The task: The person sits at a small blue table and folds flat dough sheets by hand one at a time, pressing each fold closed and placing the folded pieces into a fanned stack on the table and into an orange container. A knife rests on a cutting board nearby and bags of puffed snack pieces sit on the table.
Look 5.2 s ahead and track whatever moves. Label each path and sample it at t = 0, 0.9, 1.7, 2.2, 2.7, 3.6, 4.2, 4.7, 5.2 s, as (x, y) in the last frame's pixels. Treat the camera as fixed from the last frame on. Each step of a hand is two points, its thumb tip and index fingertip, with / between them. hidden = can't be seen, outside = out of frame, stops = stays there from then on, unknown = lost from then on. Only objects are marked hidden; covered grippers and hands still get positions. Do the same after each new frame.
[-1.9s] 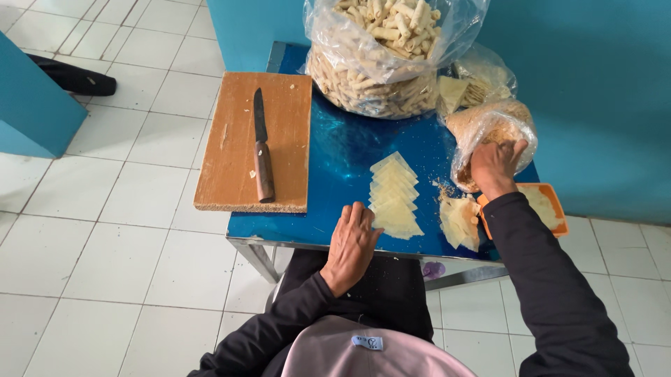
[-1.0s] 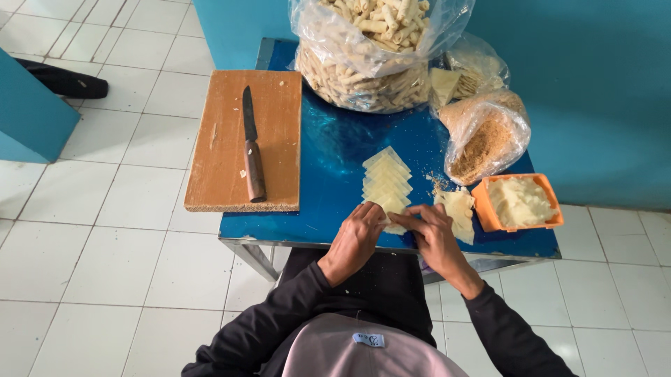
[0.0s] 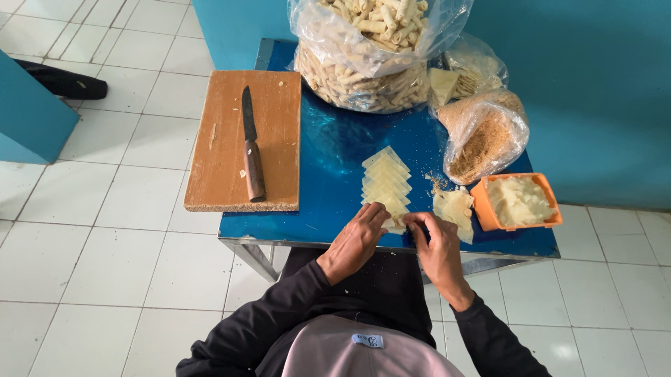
thin pale yellow dough wrapper: (396, 223) (395, 217) (389, 220) (390, 218) (389, 215) (390, 205) (408, 184) hidden hidden
left hand: (386, 234)/(388, 217) (377, 217)/(384, 213) (382, 214)/(385, 214) (387, 212)/(382, 213) (385, 209)/(385, 209) (383, 222)/(386, 208) (374, 234)/(387, 213) stops
right hand: (410, 222)/(409, 218) (404, 217)/(405, 215) (394, 223)/(396, 216) (393, 217)/(396, 213) (392, 219)/(396, 215) (410, 221)/(397, 194) (408, 187)/(414, 158) (486, 38)/(491, 13) (438, 35)/(439, 17)

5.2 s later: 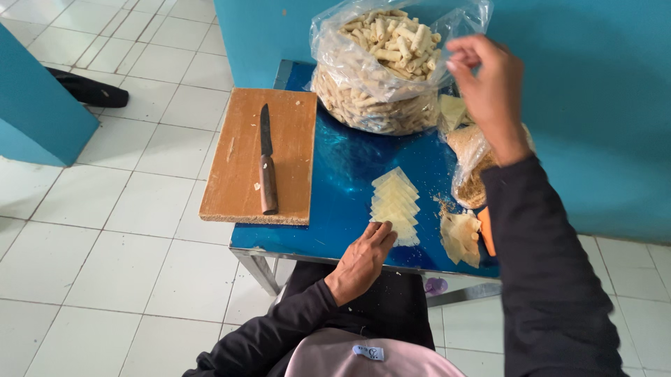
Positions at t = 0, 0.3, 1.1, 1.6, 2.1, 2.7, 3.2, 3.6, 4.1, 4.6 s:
left hand: (383, 250)/(394, 233) (382, 250)/(393, 234) (387, 245)/(394, 233) (383, 246)/(394, 232) (386, 245)/(393, 233) (385, 249)/(392, 234) (377, 237)/(370, 223) (376, 235)/(373, 231) (379, 232)/(380, 223) (378, 230)/(380, 216)
right hand: (450, 64)/(451, 48) (432, 58)/(443, 25) (449, 49)/(451, 26) (446, 71)/(441, 53) (437, 76)/(447, 51) (481, 124)/(485, 132) (477, 171)/(477, 174) (459, 180)/(456, 183) (403, 234)/(392, 225) (406, 239)/(404, 231)

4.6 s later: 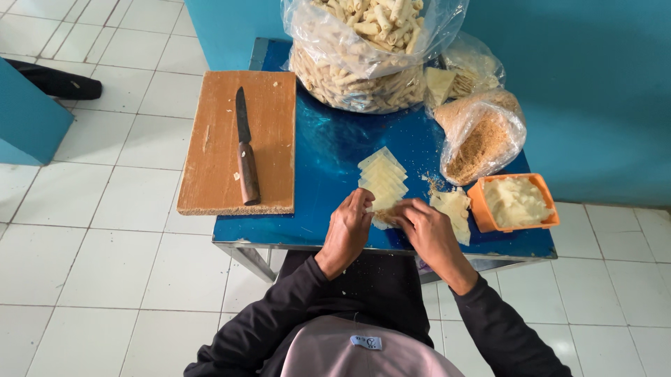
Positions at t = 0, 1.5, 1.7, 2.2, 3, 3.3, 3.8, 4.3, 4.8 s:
thin pale yellow dough wrapper: (383, 218) (388, 217) (387, 214) (384, 214) (385, 208) (385, 205) (386, 201) (391, 196) (384, 188)
left hand: (369, 213)/(369, 198) (384, 233)/(386, 214) (381, 212)/(382, 210) (383, 219)/(378, 213) (383, 206)/(379, 204) (382, 209)/(381, 202) (380, 200)/(382, 198) (377, 196)/(383, 192) (378, 206)/(377, 190)
right hand: (397, 219)/(395, 211) (398, 214)/(398, 212) (394, 208)/(396, 206) (390, 219)/(392, 209) (389, 213)/(394, 204) (391, 209)/(392, 202) (392, 206)/(394, 199) (405, 207)/(399, 197) (388, 192)/(389, 184)

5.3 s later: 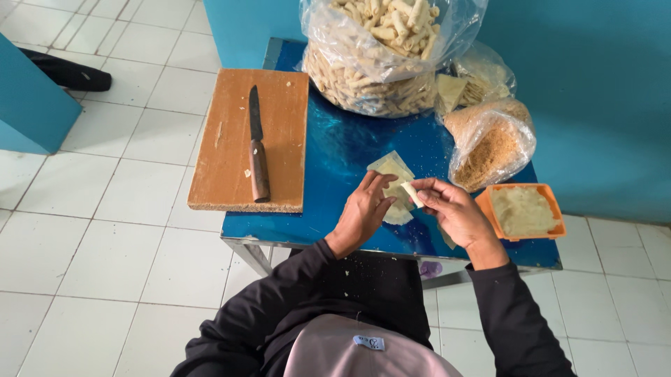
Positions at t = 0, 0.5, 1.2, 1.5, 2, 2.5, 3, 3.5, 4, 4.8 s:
left hand: (394, 201)/(396, 177) (374, 210)/(364, 196) (371, 204)/(372, 204) (377, 204)/(374, 197) (379, 223)/(383, 202) (379, 226)/(386, 206) (384, 227)/(388, 205) (389, 224)/(388, 210) (382, 204)/(382, 206) (384, 198)/(380, 199)
right hand: (421, 192)/(410, 184) (487, 131)/(478, 136) (478, 148)/(472, 160) (391, 207)/(394, 202) (399, 216)/(402, 212) (410, 218)/(417, 213) (405, 216)/(404, 208) (400, 208)/(401, 205) (393, 216)/(395, 209) (392, 209)/(395, 202)

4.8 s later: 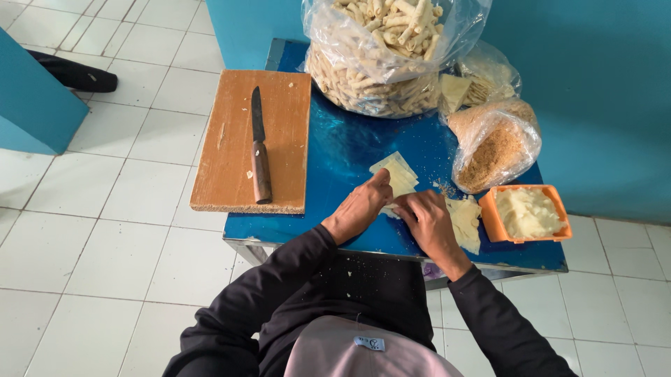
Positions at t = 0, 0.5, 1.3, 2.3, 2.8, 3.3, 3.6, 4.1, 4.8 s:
thin pale yellow dough wrapper: (391, 205) (392, 197) (419, 144) hidden hidden hidden hidden hidden hidden
left hand: (388, 198)/(383, 200) (386, 203)/(385, 193) (374, 220)/(383, 207) (377, 206)/(368, 196) (373, 200)/(372, 200) (378, 203)/(377, 200) (379, 203)/(379, 200) (389, 205)/(387, 201) (383, 196)/(388, 195)
right hand: (395, 210)/(399, 202) (408, 215)/(397, 193) (423, 141)/(428, 110) (482, 155)/(482, 158) (391, 200)/(390, 199) (404, 206)/(405, 199) (413, 209)/(421, 208) (405, 209)/(402, 200) (399, 196)/(402, 196)

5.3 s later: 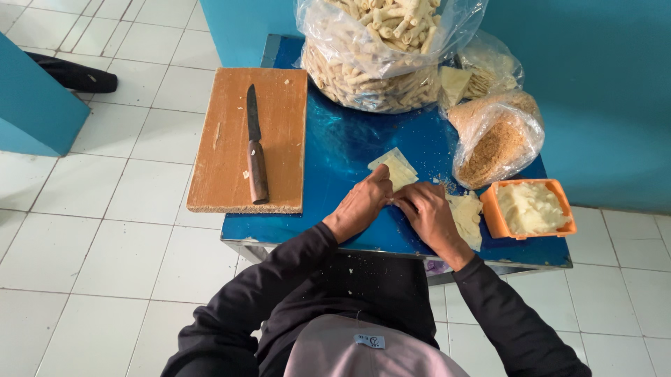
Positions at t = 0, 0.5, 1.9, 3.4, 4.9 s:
thin pale yellow dough wrapper: (392, 198) (390, 193) (394, 172) hidden hidden
left hand: (387, 199)/(383, 197) (391, 187)/(386, 189) (369, 207)/(385, 191) (375, 191)/(371, 189) (373, 189)/(369, 186)
right hand: (394, 202)/(397, 198) (396, 197)/(398, 191) (395, 175)/(394, 142) (449, 151)/(450, 158) (411, 193)/(418, 192)

